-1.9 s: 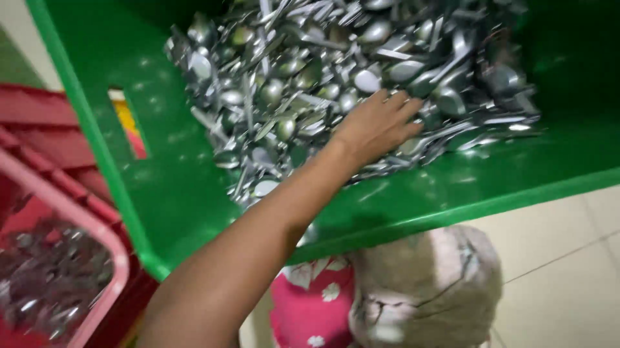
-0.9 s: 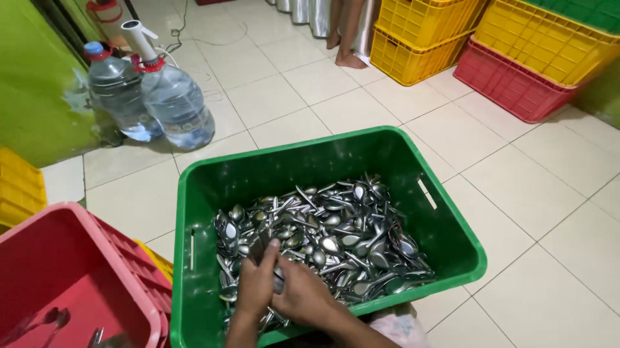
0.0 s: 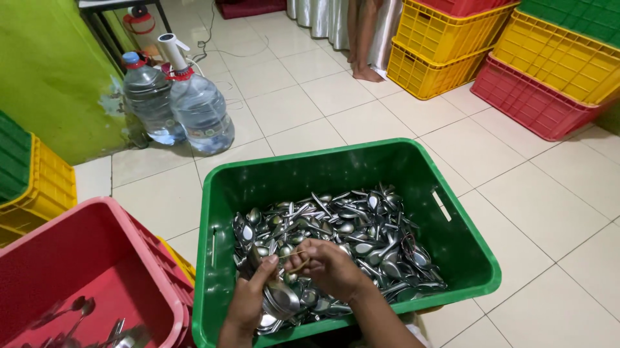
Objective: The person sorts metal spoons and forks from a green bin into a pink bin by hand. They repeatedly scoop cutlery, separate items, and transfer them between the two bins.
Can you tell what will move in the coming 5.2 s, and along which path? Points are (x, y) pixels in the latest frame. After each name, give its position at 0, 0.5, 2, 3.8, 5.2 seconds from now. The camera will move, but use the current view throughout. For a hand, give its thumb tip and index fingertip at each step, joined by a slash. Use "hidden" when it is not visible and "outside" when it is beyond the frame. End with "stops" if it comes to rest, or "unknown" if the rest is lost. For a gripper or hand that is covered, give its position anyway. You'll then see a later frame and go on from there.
bundle of nested metal spoons: (271, 285) (264, 277) (268, 269) (334, 278) (329, 283)
yellow rubber band: (294, 259) (307, 246) (317, 273) (357, 241) (339, 259)
left hand: (271, 261)/(284, 270) (253, 248)/(275, 256) (269, 251)/(273, 258) unknown
right hand: (307, 250)/(304, 258) (302, 260)/(294, 229) (298, 296)/(288, 286) (343, 231)/(353, 253) (331, 263)/(328, 269)

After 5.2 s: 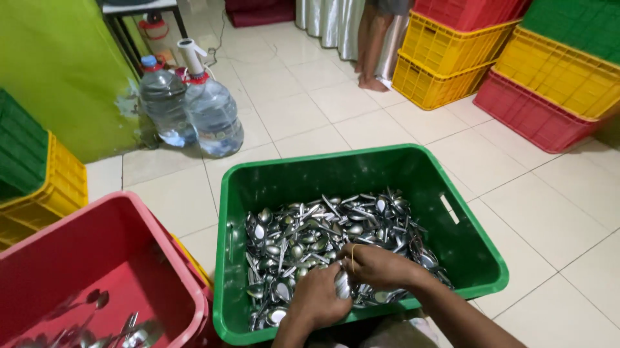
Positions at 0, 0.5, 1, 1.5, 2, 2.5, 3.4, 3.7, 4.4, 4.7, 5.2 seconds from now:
bundle of nested metal spoons: (342, 280) (339, 278) (338, 278) (403, 330) (317, 264) (303, 265) (375, 328) (315, 264) (289, 266) (291, 270) (349, 287)
yellow rubber band: (353, 257) (368, 240) (356, 249) (370, 310) (341, 320) (372, 313) (361, 294) (316, 275) (329, 291) (321, 268) (348, 278)
left hand: (341, 303)/(343, 280) (341, 303)/(346, 286) (347, 303)/(348, 291) outside/(386, 330) (325, 297)/(321, 300) (323, 297)/(323, 270) outside/(357, 326) (320, 290)/(319, 282) (309, 284)/(310, 272) (313, 287)/(309, 284) (349, 316)/(344, 295)
right hand: (345, 261)/(341, 267) (344, 259)/(338, 257) (328, 259)/(324, 244) (353, 299)/(334, 294) outside (450, 288)/(417, 269) (342, 277)/(336, 277) (358, 308)/(347, 318) (386, 283)/(379, 266) (327, 258)/(326, 221) (345, 259)/(348, 267)

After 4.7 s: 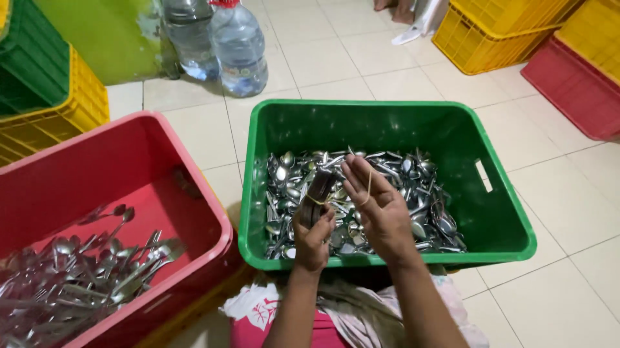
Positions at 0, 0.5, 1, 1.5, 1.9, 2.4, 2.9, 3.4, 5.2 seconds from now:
bundle of nested metal spoons: (316, 199) (369, 225) (341, 196) (326, 232) (342, 235) (361, 260) (400, 218) (138, 269) hidden
yellow rubber band: (349, 201) (369, 217) (341, 216) (371, 263) (365, 230) (367, 260) (401, 243) hidden hidden
left hand: (335, 218)/(332, 215) (365, 251)/(362, 232) (345, 221)/(347, 216) (339, 262)/(339, 226) (336, 256)/(330, 234) (346, 275)/(350, 252) (317, 298)/(304, 239) (147, 245)/(141, 225) (148, 218)/(131, 216)
right hand: (361, 189)/(361, 155) (370, 198)/(370, 207) (357, 263)/(354, 255) (410, 244)/(403, 212) (378, 223)/(360, 195) (374, 274)/(376, 255) (374, 260)/(378, 233) (345, 276)/(334, 250) unknown

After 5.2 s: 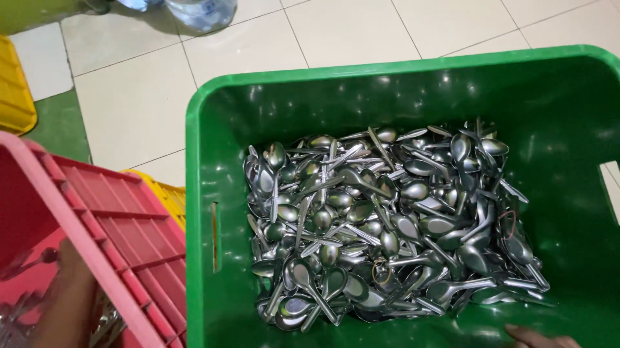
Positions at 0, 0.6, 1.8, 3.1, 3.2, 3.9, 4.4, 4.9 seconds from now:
left hand: (119, 241)/(99, 238) (42, 218)/(46, 214) (398, 286)/(361, 261) (383, 186)/(379, 152) (403, 197)/(397, 160) (370, 203)/(364, 199) (365, 199)/(360, 194) (368, 203)/(362, 199)

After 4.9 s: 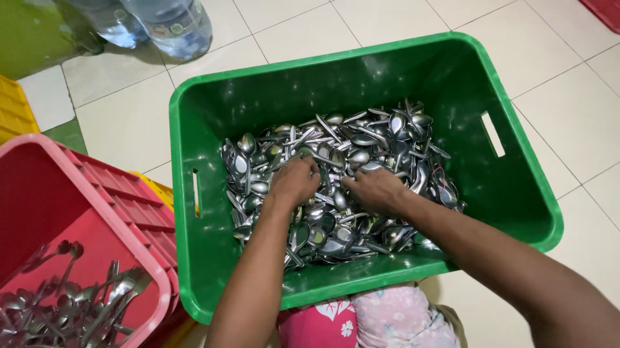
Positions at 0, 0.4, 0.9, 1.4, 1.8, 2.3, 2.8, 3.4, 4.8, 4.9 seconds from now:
small stack of metal spoons: hidden hidden (358, 161) (348, 169) (386, 178) (381, 162) (366, 157) (382, 152) (353, 167) (352, 166)
left hand: (316, 177)/(315, 176) (314, 179)/(313, 180) (327, 220)/(327, 218) (328, 165)/(330, 159) (323, 231)/(326, 217) (306, 202)/(306, 205) (325, 169)/(323, 168) (287, 218)/(296, 214) (263, 241)/(257, 237) (264, 234)/(257, 230)
right hand: (366, 193)/(352, 182) (373, 158)/(367, 146) (361, 169)/(357, 162) (344, 165)/(335, 159) (369, 153)/(352, 150) (366, 162)/(355, 153) (352, 172)/(345, 158) (366, 155)/(356, 149) (344, 180)/(335, 174) (342, 179)/(333, 172)

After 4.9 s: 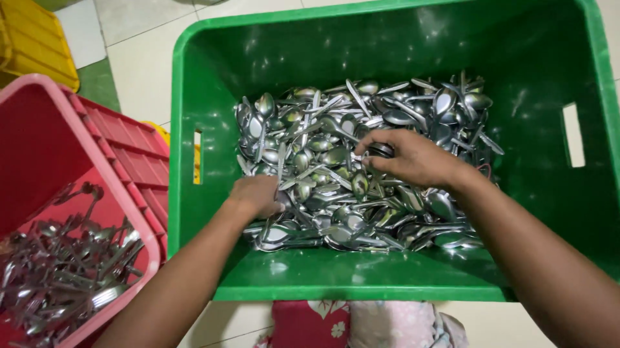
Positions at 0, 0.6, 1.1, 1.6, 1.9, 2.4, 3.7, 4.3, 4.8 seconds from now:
small stack of metal spoons: (382, 152) (376, 153) (395, 173) (386, 168) (388, 175) (402, 164) (402, 160) (411, 152) (411, 152)
metal spoon: (283, 201) (335, 173) hidden hidden hidden hidden hidden hidden hidden
left hand: (275, 208)/(269, 201) (320, 156)/(325, 141) (268, 186)/(262, 177) (294, 151)/(289, 156) (338, 141)/(353, 150) (326, 198)/(324, 199) (340, 167)/(357, 159) (255, 192)/(252, 186) (264, 214)/(260, 205)
right hand: (366, 166)/(357, 156) (356, 181)/(349, 154) (375, 160)/(353, 143) (356, 170)/(353, 151) (368, 155)/(354, 143) (377, 151)/(366, 137) (379, 133)/(374, 127) (404, 124)/(376, 105) (399, 131)/(377, 108)

